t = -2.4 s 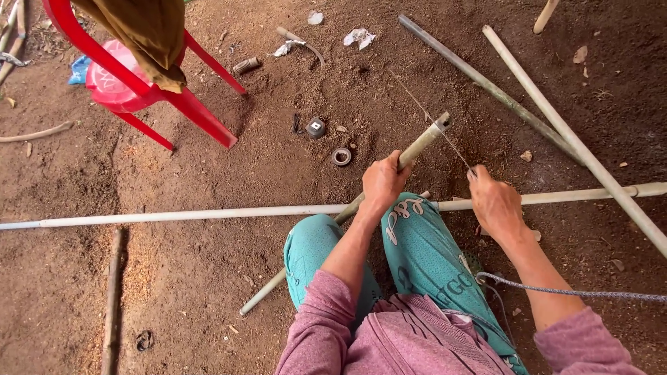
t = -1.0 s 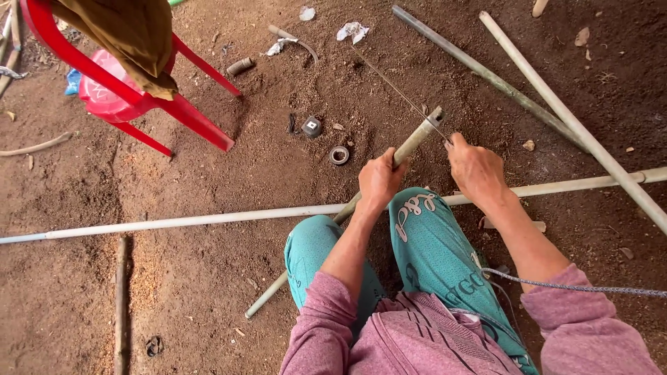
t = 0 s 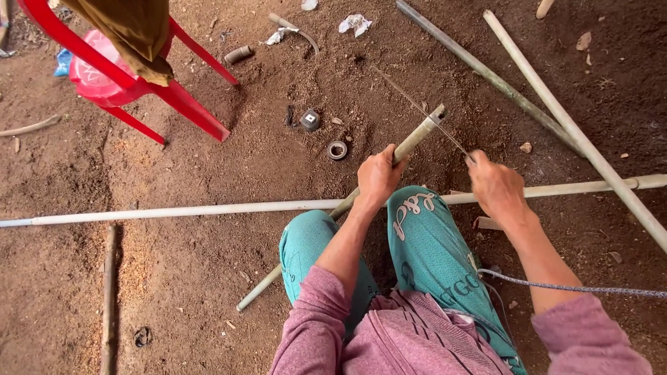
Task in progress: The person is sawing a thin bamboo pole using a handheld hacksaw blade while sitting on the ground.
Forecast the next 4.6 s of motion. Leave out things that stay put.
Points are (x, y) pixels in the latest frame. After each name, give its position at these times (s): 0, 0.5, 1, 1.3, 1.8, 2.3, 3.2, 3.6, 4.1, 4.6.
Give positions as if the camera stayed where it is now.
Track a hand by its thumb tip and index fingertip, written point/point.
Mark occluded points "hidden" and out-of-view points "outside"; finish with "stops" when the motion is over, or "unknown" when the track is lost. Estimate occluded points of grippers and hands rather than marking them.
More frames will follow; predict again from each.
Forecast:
thin hacksaw blade: (422, 111) (434, 120) (442, 125) (408, 88) (409, 96) (425, 112) (419, 106) (409, 100) (433, 122) (442, 131)
right hand: (475, 163)/(474, 159) (477, 170)/(476, 166) (482, 178)/(480, 173) (459, 145)/(459, 141) (464, 148)/(464, 144) (472, 163)/(472, 160) (465, 162)/(464, 156) (460, 153)/(459, 146) (474, 172)/(473, 166) (487, 182)/(485, 177)

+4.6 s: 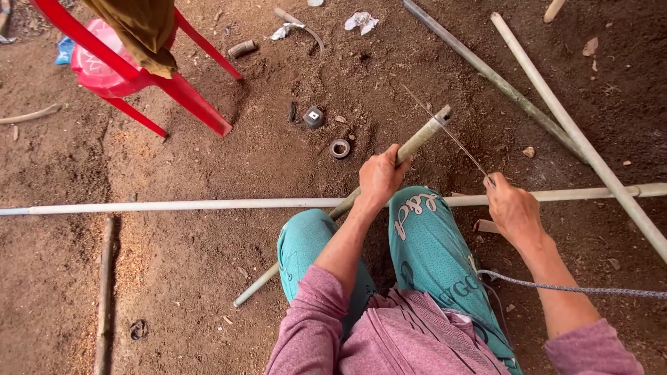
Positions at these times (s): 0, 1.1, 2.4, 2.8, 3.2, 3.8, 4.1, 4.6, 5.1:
thin hacksaw blade: (446, 131) (439, 119) (437, 123) (427, 110) (409, 93) (408, 93) (443, 130) (438, 123) (420, 102)
right hand: (490, 183)/(488, 178) (482, 175)/(480, 170) (480, 176)/(478, 171) (472, 170)/(470, 161) (462, 146)/(462, 142) (461, 148)/(462, 144) (484, 185)/(484, 181) (479, 180)/(478, 174) (472, 160)/(473, 156)

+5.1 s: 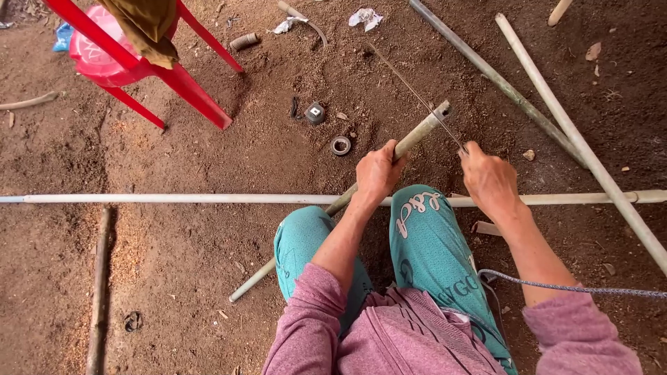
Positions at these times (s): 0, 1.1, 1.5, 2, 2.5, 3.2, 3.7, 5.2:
thin hacksaw blade: (417, 97) (411, 88) (429, 112) (440, 94) (424, 89) (428, 106) (437, 72) (425, 97)
left hand: (405, 162)/(397, 158) (405, 158)/(399, 156) (406, 161)/(400, 159) (404, 156)/(396, 153) (410, 150)/(401, 147) (402, 150)/(397, 147) (419, 153)/(410, 149) (418, 155)/(408, 156)
right hand: (468, 155)/(469, 151) (460, 148)/(460, 142) (475, 166)/(476, 161) (481, 150)/(481, 147) (471, 150)/(471, 149) (483, 155)/(480, 155) (488, 138)/(485, 135) (475, 155)/(474, 153)

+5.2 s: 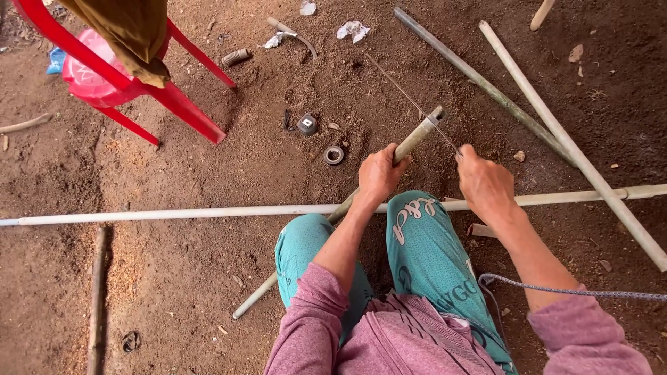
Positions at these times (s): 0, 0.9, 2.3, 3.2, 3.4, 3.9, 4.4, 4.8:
thin hacksaw blade: (414, 104) (412, 101) (416, 102) (415, 113) (402, 97) (403, 94) (409, 99) (428, 121)
right hand: (465, 160)/(464, 158) (463, 156)/(462, 156) (462, 160)/(463, 161) (466, 165)/(466, 162) (452, 155)/(453, 155) (450, 153)/(451, 150) (454, 157)/(456, 156) (470, 178)/(470, 175)

